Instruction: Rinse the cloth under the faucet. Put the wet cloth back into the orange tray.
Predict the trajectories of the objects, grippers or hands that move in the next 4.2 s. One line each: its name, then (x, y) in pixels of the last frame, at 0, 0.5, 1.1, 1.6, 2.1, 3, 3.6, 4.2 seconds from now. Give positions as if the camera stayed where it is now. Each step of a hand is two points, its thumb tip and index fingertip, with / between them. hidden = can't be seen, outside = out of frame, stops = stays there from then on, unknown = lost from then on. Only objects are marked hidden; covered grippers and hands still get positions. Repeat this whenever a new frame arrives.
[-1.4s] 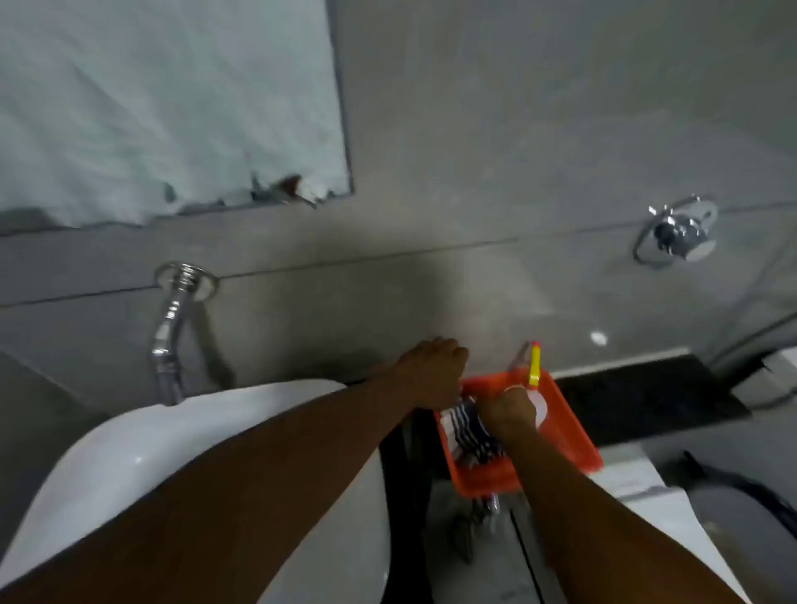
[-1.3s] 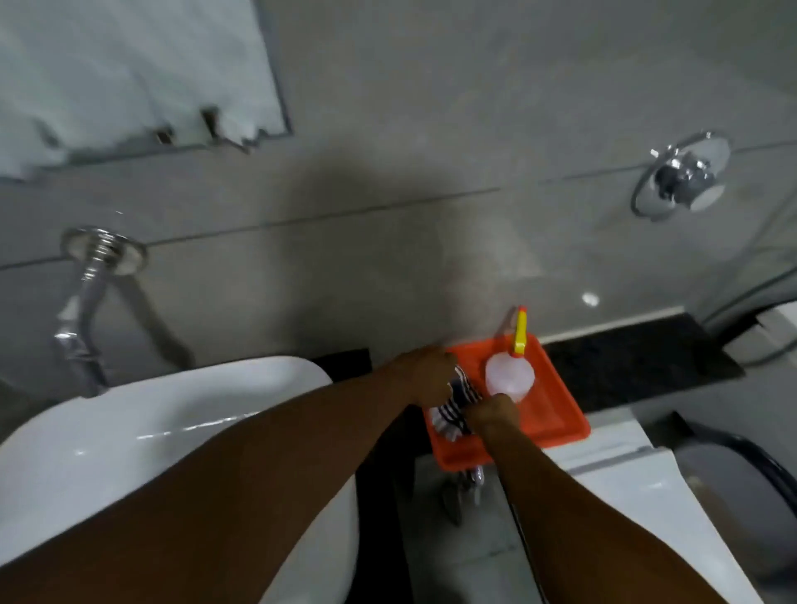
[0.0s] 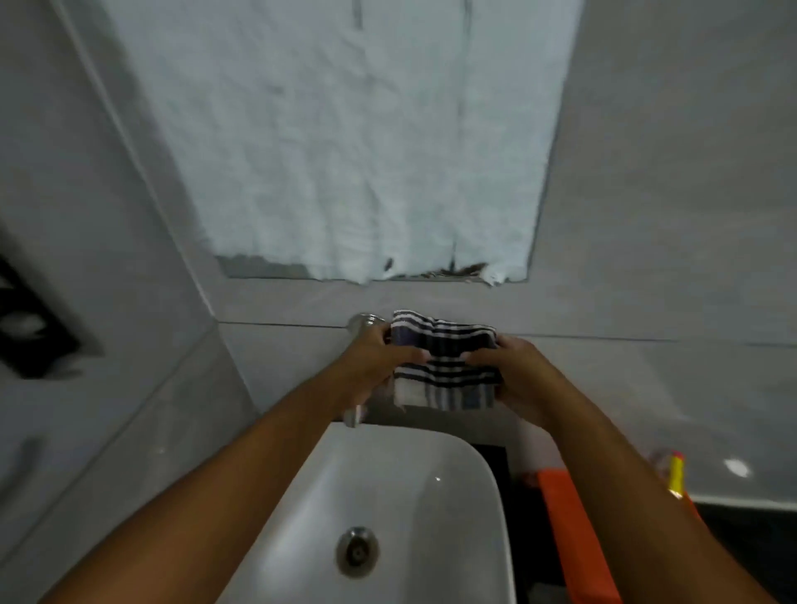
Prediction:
black and white striped cloth: (443, 361) (376, 331) (381, 334) (366, 361) (355, 426) (374, 354) (361, 402) (362, 470)
left hand: (431, 360)/(424, 342) (367, 323)/(355, 323) (386, 342)/(381, 334) (376, 371)/(352, 357) (329, 409)/(368, 397) (380, 331)/(391, 342) (370, 395)/(379, 389) (343, 437)/(381, 436)
right hand: (462, 362)/(460, 348) (386, 327)/(398, 322) (423, 346)/(430, 300) (426, 345)/(433, 299) (428, 343)/(432, 298) (428, 345)/(433, 300) (429, 348)/(434, 299) (368, 420)/(360, 442)

